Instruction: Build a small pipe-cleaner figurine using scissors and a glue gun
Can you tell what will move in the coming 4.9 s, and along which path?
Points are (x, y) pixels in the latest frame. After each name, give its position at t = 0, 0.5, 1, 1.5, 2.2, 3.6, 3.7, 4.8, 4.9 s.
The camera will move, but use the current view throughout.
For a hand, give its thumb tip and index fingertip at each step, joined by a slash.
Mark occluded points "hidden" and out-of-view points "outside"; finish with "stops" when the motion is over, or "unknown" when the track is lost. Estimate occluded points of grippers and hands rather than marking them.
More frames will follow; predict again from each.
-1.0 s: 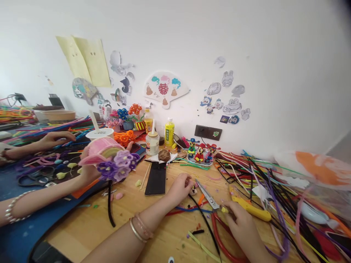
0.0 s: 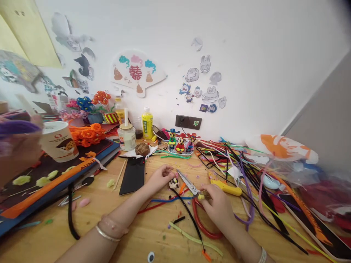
pipe-cleaner figurine head with pink hat: (174, 182) (176, 183) (181, 185) (189, 191) (191, 191) (191, 195) (191, 194) (193, 191) (193, 190)
small yellow lighter: (201, 196) (202, 189) (203, 197) (200, 210) (198, 211) (202, 215) (202, 215) (197, 214) (197, 213)
left hand: (176, 174)/(174, 171) (182, 178)/(184, 177) (184, 175)/(185, 176) (192, 183)/(190, 183) (193, 184)/(191, 185) (193, 186)/(194, 187) (193, 186)/(194, 186) stops
right hand: (205, 198)/(199, 191) (200, 193)/(201, 186) (209, 198)/(201, 191) (200, 201)/(195, 199) (201, 203)/(193, 204) (204, 203)/(196, 206) (204, 202)/(196, 206) stops

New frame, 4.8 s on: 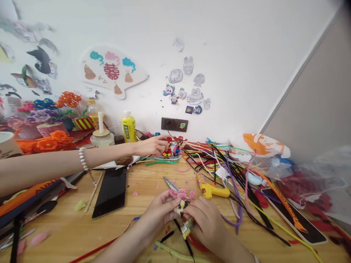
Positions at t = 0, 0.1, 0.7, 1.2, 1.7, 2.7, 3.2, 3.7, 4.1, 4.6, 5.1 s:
pipe-cleaner figurine head with pink hat: (180, 202) (181, 202) (181, 203) (180, 200) (181, 198) (179, 197) (179, 197) (178, 196) (178, 193) (179, 195) (179, 196)
small yellow lighter: (186, 229) (186, 228) (185, 228) (184, 225) (182, 222) (193, 199) (194, 200) (194, 196) stops
left hand: (182, 198)/(184, 195) (182, 197)/(184, 195) (182, 198)/(183, 196) (181, 196)/(182, 192) (184, 197)/(184, 189) (182, 201)/(182, 194) (182, 201)/(182, 194) (183, 199)/(181, 194) (183, 197)/(183, 193) (183, 203)/(181, 193) (182, 205)/(181, 195)
right hand: (190, 213)/(185, 217) (189, 213)/(184, 216) (188, 214)/(181, 216) (188, 212)/(182, 215) (187, 211)/(181, 215) (192, 200)/(194, 202) (193, 200)/(194, 202) (192, 197)/(194, 200) (192, 196)/(194, 198) (192, 199)/(193, 202) (193, 198)/(194, 203)

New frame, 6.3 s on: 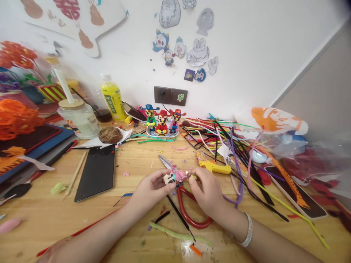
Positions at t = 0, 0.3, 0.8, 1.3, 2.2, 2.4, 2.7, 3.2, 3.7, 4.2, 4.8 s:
left hand: (177, 186)/(175, 174) (177, 185)/(175, 174) (177, 186)/(175, 175) (177, 186)/(175, 175) (177, 184)/(175, 174) (177, 183)/(175, 174) (176, 185)/(174, 173) (169, 182)/(172, 173) (169, 183)/(172, 174) (166, 183)/(171, 175) (163, 183)/(169, 177)
right hand: (191, 177)/(190, 179) (190, 178)/(189, 180) (189, 179)/(189, 182) (188, 179)/(188, 182) (189, 179)/(188, 180) (189, 177)/(188, 177) (190, 177)/(188, 178) (186, 181)/(188, 183) stops

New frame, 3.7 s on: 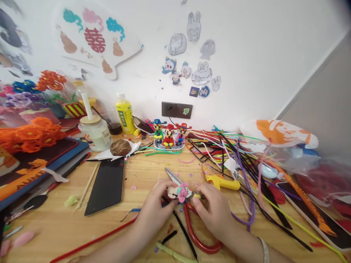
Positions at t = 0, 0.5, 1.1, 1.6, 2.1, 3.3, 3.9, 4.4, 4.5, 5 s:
pipe-cleaner figurine head with pink hat: (179, 193) (178, 193) (177, 194) (179, 196) (178, 195) (181, 193) (182, 195) (181, 202) (180, 202) (181, 207)
small yellow lighter: (197, 196) (195, 195) (196, 196) (198, 201) (197, 199) (201, 195) (202, 190) (201, 198) (199, 199) (199, 205)
left hand: (176, 198)/(180, 189) (174, 199)/(178, 189) (171, 198)/(176, 192) (170, 200)/(179, 194) (171, 198)/(178, 193) (180, 197)/(183, 196) (181, 199)/(184, 198) (183, 199)/(184, 202) (181, 198)/(183, 201) (185, 199)/(184, 208)
right hand: (193, 197)/(195, 200) (192, 195)/(195, 199) (193, 197)/(195, 199) (195, 200)/(197, 205) (195, 200)/(197, 205) (199, 194)/(200, 200) (198, 192)/(196, 190) (190, 197)/(191, 201) (190, 199)/(189, 202) (192, 201)/(188, 208)

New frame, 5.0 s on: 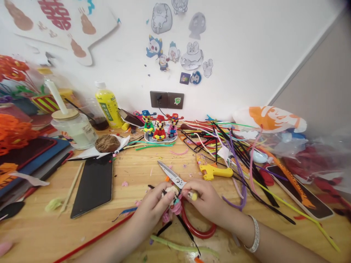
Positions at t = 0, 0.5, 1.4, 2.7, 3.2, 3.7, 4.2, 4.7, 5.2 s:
pipe-cleaner figurine head with pink hat: (173, 200) (181, 199) (175, 190) (178, 187) (174, 187) (175, 185) (175, 185) (176, 189) (178, 191)
small yellow lighter: (192, 196) (197, 183) (194, 180) (197, 171) (194, 174) (196, 172) (197, 171) (194, 176) (197, 174)
left hand: (177, 192)/(177, 200) (181, 192)/(179, 195) (174, 183)/(169, 187) (175, 186)/(168, 188) (171, 181)/(165, 186) (170, 179)/(166, 184) (171, 179)/(168, 182) (179, 191)/(174, 184) (179, 194)/(175, 187)
right hand: (185, 193)/(181, 200) (186, 183)/(182, 182) (184, 182)/(182, 179) (186, 174)/(187, 178) (185, 179)/(185, 182) (187, 175)/(186, 177) (186, 175)/(186, 177) (183, 181)/(184, 185) (185, 179)/(186, 187)

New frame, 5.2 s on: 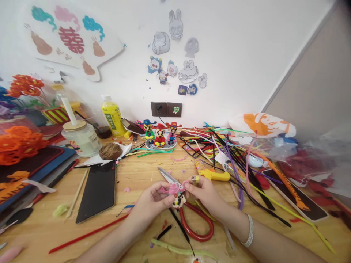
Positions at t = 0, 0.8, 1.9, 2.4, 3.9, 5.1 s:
pipe-cleaner figurine head with pink hat: (177, 196) (175, 192) (163, 182) (144, 177) (139, 175) (139, 175)
small yellow lighter: (195, 178) (195, 177) (190, 178) (170, 231) hidden (167, 241)
red pipe cleaner: (90, 233) (90, 233) (90, 233) (90, 233) hidden (172, 194)
left hand: (178, 197)/(174, 191) (176, 190)/(175, 181) (163, 178)/(160, 170) (144, 167)/(141, 167) (47, 165)/(81, 157) (162, 195)/(171, 192)
right hand: (184, 183)/(185, 191) (184, 181)/(186, 188) (183, 185)/(182, 179) (176, 222)/(170, 220) unknown

